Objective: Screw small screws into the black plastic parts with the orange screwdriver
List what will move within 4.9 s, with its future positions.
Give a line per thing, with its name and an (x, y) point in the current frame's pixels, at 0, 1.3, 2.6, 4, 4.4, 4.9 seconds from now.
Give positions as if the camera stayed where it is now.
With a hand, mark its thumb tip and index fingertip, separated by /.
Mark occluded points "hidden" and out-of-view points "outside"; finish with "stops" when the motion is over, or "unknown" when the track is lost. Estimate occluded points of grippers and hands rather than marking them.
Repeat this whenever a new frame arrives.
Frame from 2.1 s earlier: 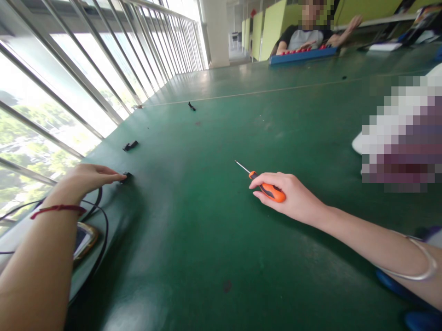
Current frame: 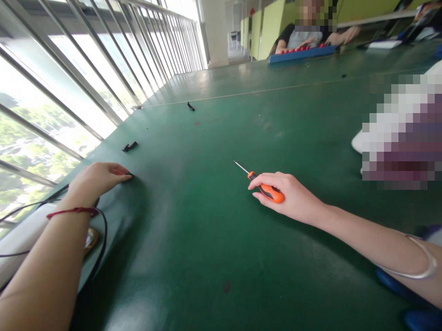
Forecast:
orange and black screwdriver: (262, 186) (278, 171) (294, 174) (295, 176) (298, 184) (297, 185)
small black plastic part: (128, 176) (251, 181) (239, 170) stops
left hand: (132, 177)/(126, 175) (252, 183)/(252, 182) (240, 173)/(244, 172) (241, 173)/(247, 172) stops
right hand: (257, 195)/(250, 193) (265, 175)/(262, 170) (281, 178)/(289, 168) (280, 179)/(285, 166) (279, 179)/(281, 177) (277, 180)/(278, 177)

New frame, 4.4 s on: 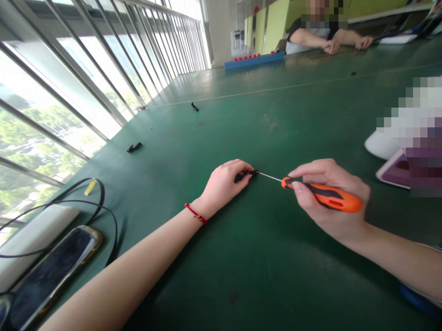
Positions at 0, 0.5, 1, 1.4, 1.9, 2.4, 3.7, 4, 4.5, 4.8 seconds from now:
orange and black screwdriver: (313, 191) (313, 192) (312, 189) (312, 193) (310, 189) (309, 183) (311, 182) (311, 186) (308, 182) (311, 192)
right hand: (291, 185)/(293, 183) (288, 185)/(291, 183) (289, 185)/(293, 176) (288, 187)/(292, 175) (290, 186)/(295, 176) (290, 184)/(298, 169) (290, 184)/(301, 162) (289, 183)/(293, 173) (290, 185)/(301, 164) (288, 187)/(290, 178)

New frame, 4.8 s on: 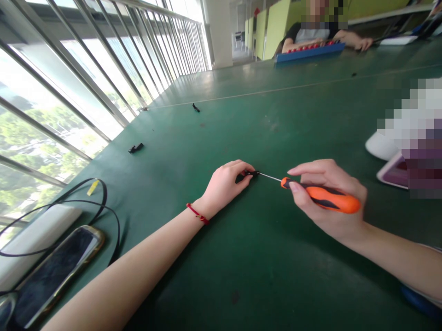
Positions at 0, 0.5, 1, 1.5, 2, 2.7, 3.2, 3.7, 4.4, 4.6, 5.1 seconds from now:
orange and black screwdriver: (312, 192) (310, 181) (312, 186) (311, 195) (314, 194) (314, 195) (314, 194) (310, 185) (313, 195) (309, 178) (310, 185)
right hand: (289, 187)/(291, 178) (291, 184)/(300, 167) (290, 188)/(305, 161) (285, 189)/(292, 171) (286, 188)/(287, 180) (286, 187)/(294, 170) (286, 187)/(288, 178) (290, 185)/(295, 171) (286, 188)/(288, 184) (291, 186)/(304, 164) (290, 189)/(306, 159)

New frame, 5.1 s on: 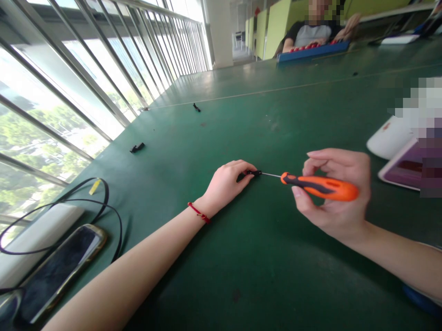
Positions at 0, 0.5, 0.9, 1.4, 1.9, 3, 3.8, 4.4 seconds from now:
orange and black screwdriver: (311, 184) (313, 195) stops
right hand: (291, 188)/(307, 157) (287, 188)/(295, 165) (289, 186)/(304, 157) (285, 187)/(291, 168) (285, 187)/(288, 176) (289, 185)/(290, 178) (288, 186)/(303, 157) (287, 187)/(293, 168)

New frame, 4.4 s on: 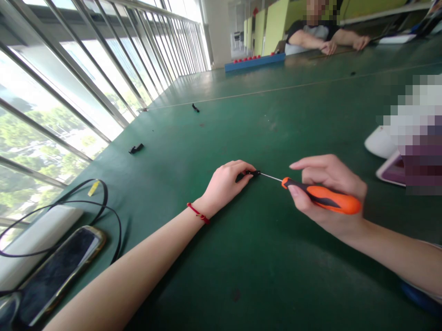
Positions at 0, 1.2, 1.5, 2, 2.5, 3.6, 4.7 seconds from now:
orange and black screwdriver: (312, 193) (312, 194) (313, 193) (314, 190) (308, 177) (312, 184) (315, 189)
right hand: (286, 187)/(292, 167) (287, 186)/(287, 182) (287, 187)/(308, 152) (289, 186)/(307, 154) (292, 186)/(311, 154) (289, 184)/(303, 156) (289, 186)/(314, 147)

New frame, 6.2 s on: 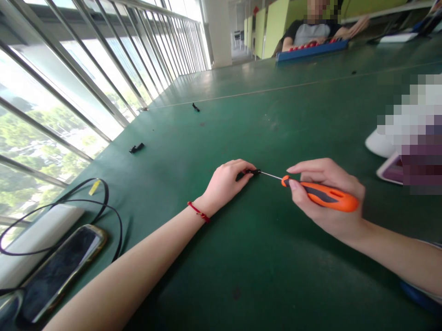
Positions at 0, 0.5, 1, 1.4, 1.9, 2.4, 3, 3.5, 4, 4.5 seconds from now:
right hand: (288, 185)/(289, 174) (286, 183)/(287, 176) (288, 185)/(290, 185) (288, 185)/(295, 165) (287, 188)/(300, 160) (290, 185)/(305, 154) (291, 188)/(292, 175) (289, 186)/(292, 176) (291, 182)/(294, 176) (290, 181)/(293, 172)

